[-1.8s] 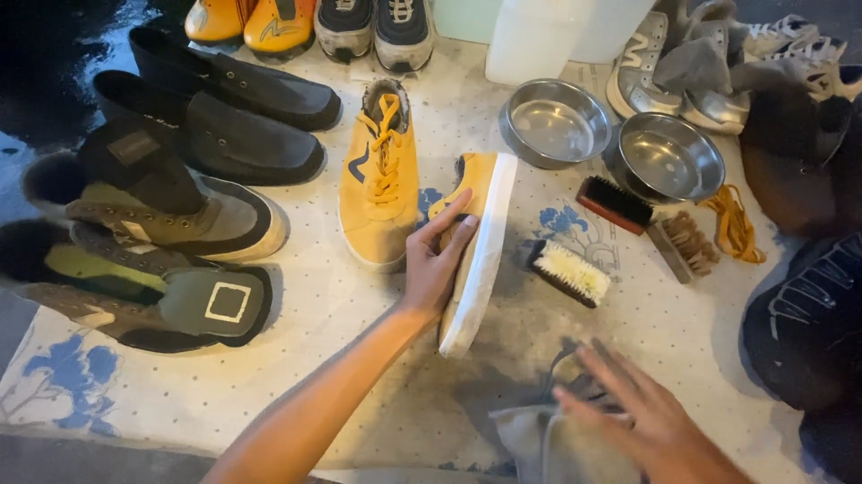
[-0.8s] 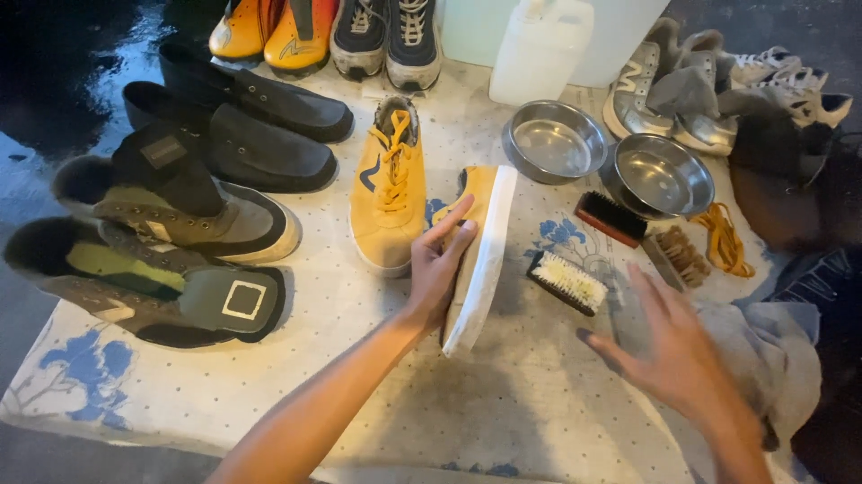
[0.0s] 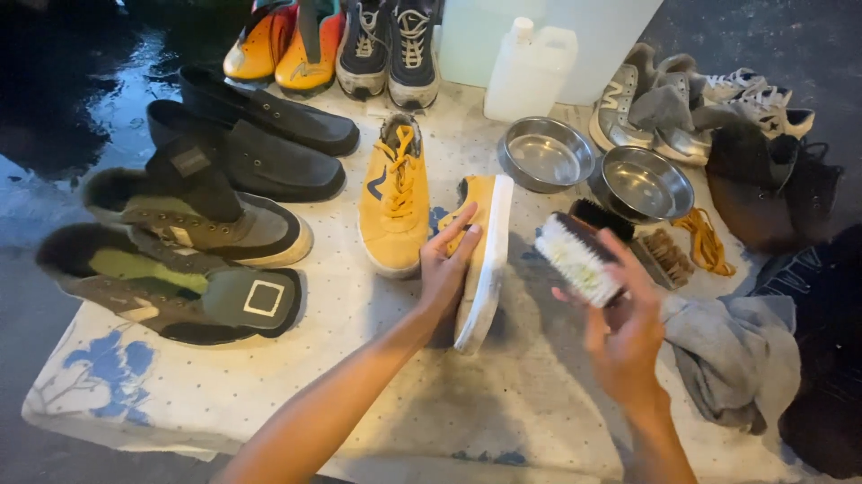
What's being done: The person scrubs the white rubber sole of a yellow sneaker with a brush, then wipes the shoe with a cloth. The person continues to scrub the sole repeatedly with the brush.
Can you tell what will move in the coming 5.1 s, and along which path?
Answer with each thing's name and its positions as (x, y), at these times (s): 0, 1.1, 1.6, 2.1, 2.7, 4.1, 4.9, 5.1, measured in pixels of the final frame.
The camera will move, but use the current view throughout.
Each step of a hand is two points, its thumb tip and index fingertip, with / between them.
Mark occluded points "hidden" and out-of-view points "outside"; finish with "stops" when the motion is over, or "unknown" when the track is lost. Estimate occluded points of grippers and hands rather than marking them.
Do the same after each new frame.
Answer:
black brush with white bristles: (579, 259) (488, 289) (499, 301) (493, 303) (490, 293) (517, 270) (489, 293) (495, 287)
left hand: (478, 224)/(471, 201) (499, 221)/(498, 197) (511, 231)/(516, 207) (510, 228)/(514, 211) (507, 226)/(511, 211) (506, 226)/(508, 211) stops
right hand: (594, 292)/(611, 270) (477, 333)/(477, 286) (480, 346)/(491, 284) (475, 363)/(469, 287) (467, 340)/(467, 292) (497, 308)/(504, 258) (471, 327)/(472, 282) (477, 321)/(485, 272)

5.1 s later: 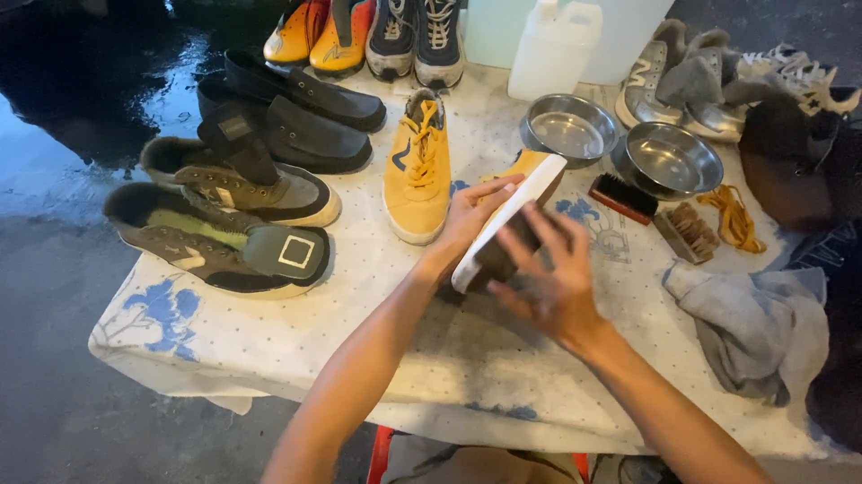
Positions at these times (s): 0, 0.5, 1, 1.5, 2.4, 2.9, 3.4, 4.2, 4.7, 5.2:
black brush with white bristles: (509, 246) (536, 217) (601, 205) (515, 230) (543, 211) (551, 212) (536, 221) (539, 219) (537, 217) (547, 211)
right hand: (491, 279)/(499, 230) (511, 254)/(530, 202) (602, 242)/(607, 182) (499, 264)/(511, 214) (522, 238)/(538, 195) (533, 236)/(550, 199) (516, 250)/(534, 210) (520, 246)/(539, 208) (515, 246)/(533, 207) (529, 242)/(540, 201)

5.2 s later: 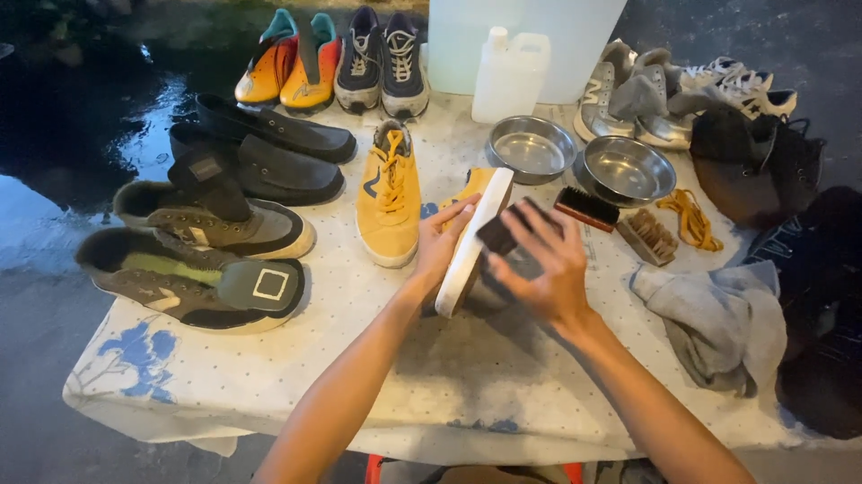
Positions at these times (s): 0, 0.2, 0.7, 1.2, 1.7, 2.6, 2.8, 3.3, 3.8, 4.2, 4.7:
black brush with white bristles: (509, 227) (509, 228) (484, 259) (469, 279) (476, 263) (472, 276) (469, 278) (448, 303) (466, 297) (472, 294) (458, 306)
right hand: (495, 258)/(502, 219) (493, 255)/(501, 217) (469, 299)/(472, 250) (458, 339)/(452, 276) (451, 309)/(458, 258) (453, 325)/(452, 271) (467, 300)/(448, 270) (439, 343)/(428, 306) (464, 341)/(449, 307) (464, 338)/(450, 308) (458, 338)/(441, 311)

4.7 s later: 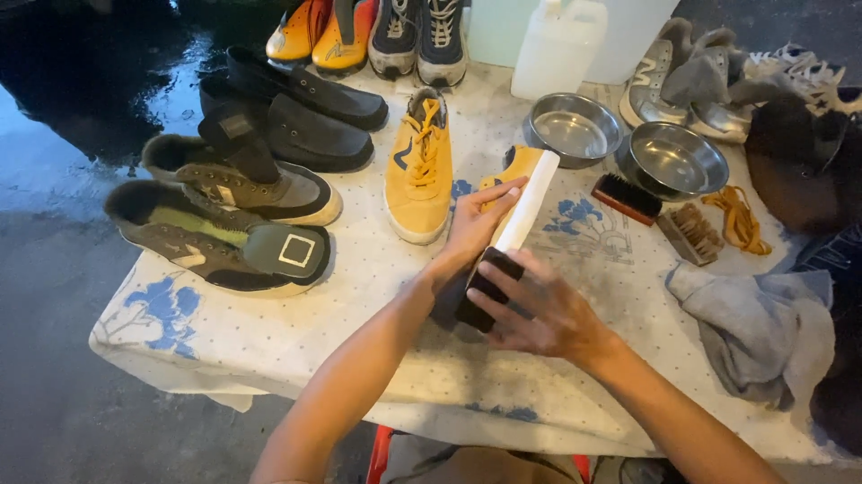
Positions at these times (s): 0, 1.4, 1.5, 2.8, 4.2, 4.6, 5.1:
black brush with white bristles: (489, 289) (521, 252) (522, 249) (549, 259) (557, 238) (525, 248) (577, 217)
left hand: (520, 194)/(522, 179) (522, 191)/(526, 178) (519, 190)/(524, 178) (546, 204)/(551, 188) (543, 197)/(548, 180) (531, 192)/(533, 178) (525, 189)/(526, 175)
right hand: (486, 322)/(471, 292) (501, 307)/(509, 252) (502, 300)/(509, 241) (520, 295)/(535, 248) (536, 273)/(546, 228) (505, 288)/(509, 242) (562, 249)/(575, 201)

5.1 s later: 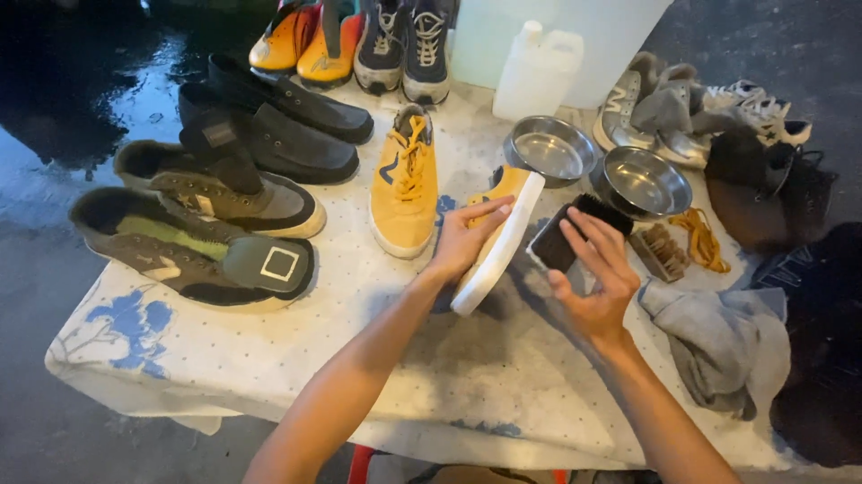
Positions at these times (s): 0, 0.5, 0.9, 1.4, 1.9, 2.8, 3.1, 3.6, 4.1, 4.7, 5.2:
yellow sneaker without laces: (497, 238) (497, 238) (497, 239) (500, 240) (501, 238) (500, 239) (500, 238) (509, 237) (509, 237) (510, 239) (514, 243)
black brush with white bristles: (562, 238) (550, 226) (547, 230) (487, 303) (486, 311) (485, 310) (483, 306) (476, 308) (507, 291) (511, 296) (517, 314)
left hand: (510, 210)/(510, 196) (509, 210)/(510, 198) (507, 210)/(508, 197) (512, 211)/(512, 198) (514, 211)/(516, 198) (515, 213)/(515, 200) (514, 213)/(517, 203) (529, 224)/(532, 209) (527, 219)/(533, 207) (528, 221)/(534, 208) (543, 228)/(543, 216)
right hand: (548, 269)/(560, 223) (532, 245)/(554, 208) (524, 256)/(542, 219) (466, 342)/(469, 307) (476, 345)/(468, 323) (480, 349)/(472, 317) (472, 353)/(469, 313) (472, 316)/(477, 287) (470, 322)/(495, 281) (468, 330)/(496, 289) (482, 343)/(508, 306)

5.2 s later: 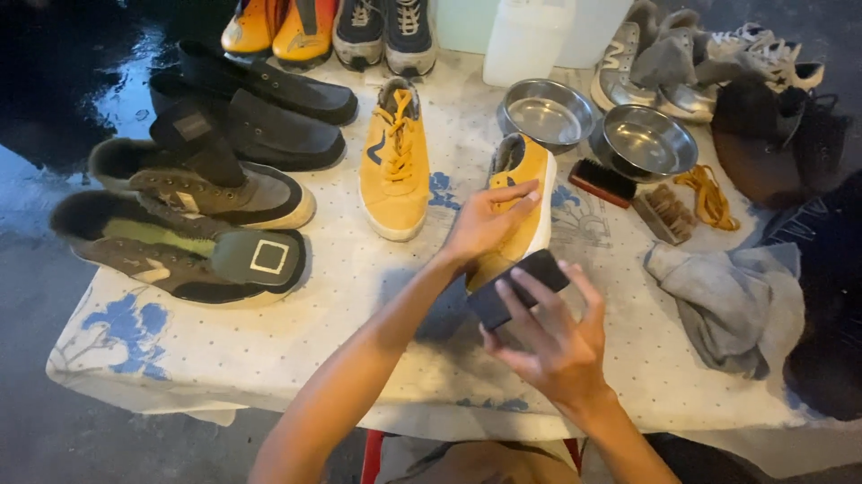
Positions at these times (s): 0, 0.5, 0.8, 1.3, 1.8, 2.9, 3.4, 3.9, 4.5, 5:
black brush with white bristles: (517, 289) (531, 286) (513, 288) (541, 264) (511, 278) (512, 247) (532, 223) (521, 243) (539, 234) (534, 244)
left hand: (540, 198)/(541, 184) (536, 199)/(534, 178) (536, 201)/(537, 178) (536, 203)/(535, 179) (523, 194)/(524, 173) (509, 183)/(512, 170) (506, 182)/(506, 169) (512, 186)/(512, 175) (523, 190)/(522, 174) (520, 190)/(522, 174)
right hand: (484, 321)/(507, 283) (500, 322)/(513, 284) (491, 328)/(499, 288) (503, 301)/(526, 257) (493, 323)/(500, 285) (493, 292)/(493, 244) (504, 269)/(517, 215) (501, 299)/(499, 236) (505, 277)/(513, 222) (505, 292)/(510, 238)

